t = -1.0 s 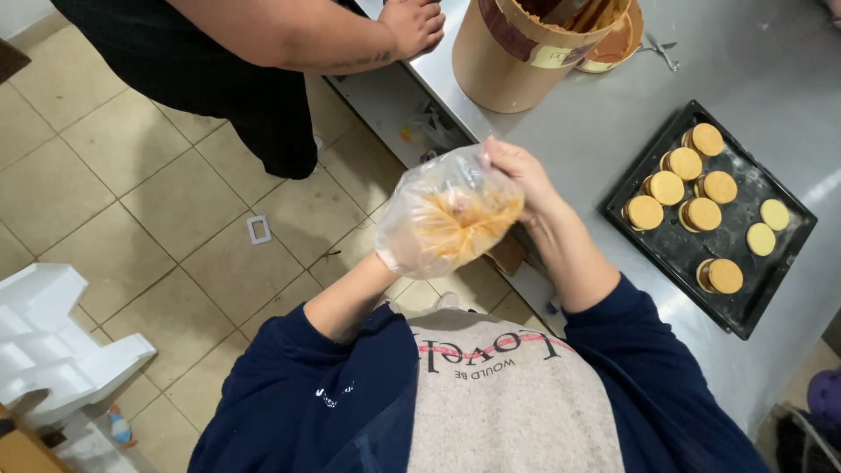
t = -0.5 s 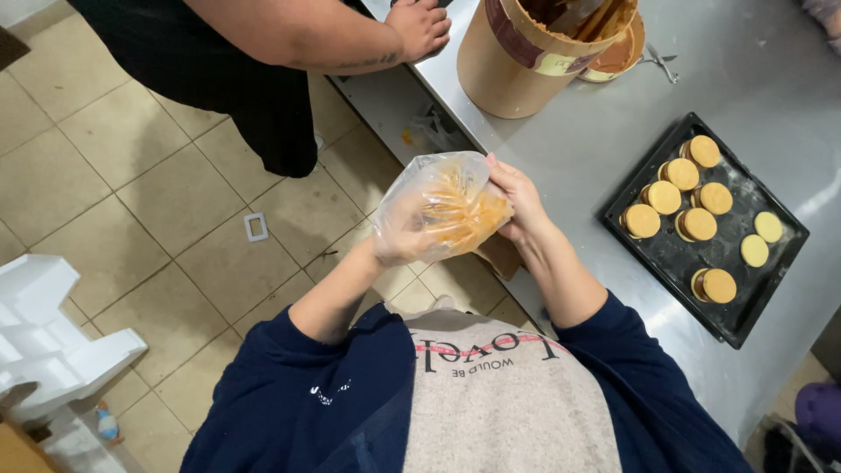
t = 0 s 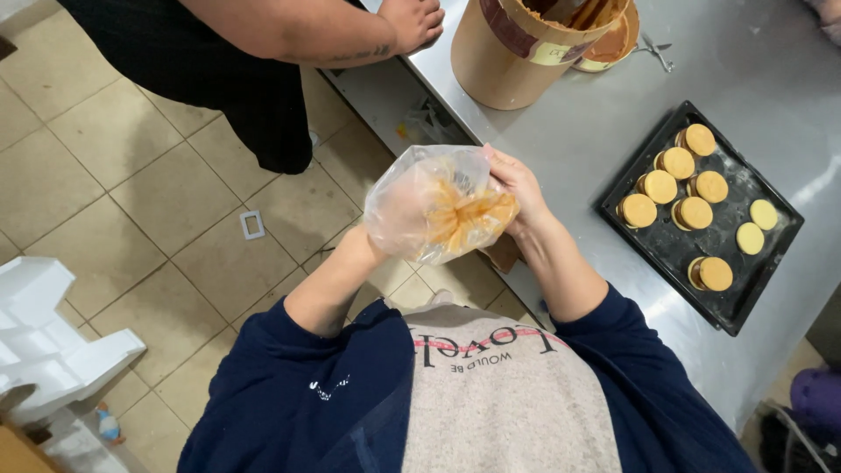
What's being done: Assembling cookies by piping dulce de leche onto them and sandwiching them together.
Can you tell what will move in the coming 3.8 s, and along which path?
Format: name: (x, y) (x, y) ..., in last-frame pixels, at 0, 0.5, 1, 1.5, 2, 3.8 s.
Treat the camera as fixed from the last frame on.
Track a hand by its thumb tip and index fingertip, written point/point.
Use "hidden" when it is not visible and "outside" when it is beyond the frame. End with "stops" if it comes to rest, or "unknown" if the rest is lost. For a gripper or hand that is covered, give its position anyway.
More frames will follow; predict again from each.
clear piping bag with dulce de leche: (440, 205) (425, 195) (434, 218) (424, 218) (412, 198) (433, 178)
left hand: (463, 224)/(470, 197) (429, 198)/(448, 177) (429, 238)/(456, 206) (435, 207)/(459, 181) (423, 196)/(436, 155) unknown
right hand: (488, 147)/(474, 158) (471, 166)/(451, 168) (478, 160)/(442, 189) (458, 179)/(439, 183) (447, 197)/(430, 193) (487, 135)/(455, 139)

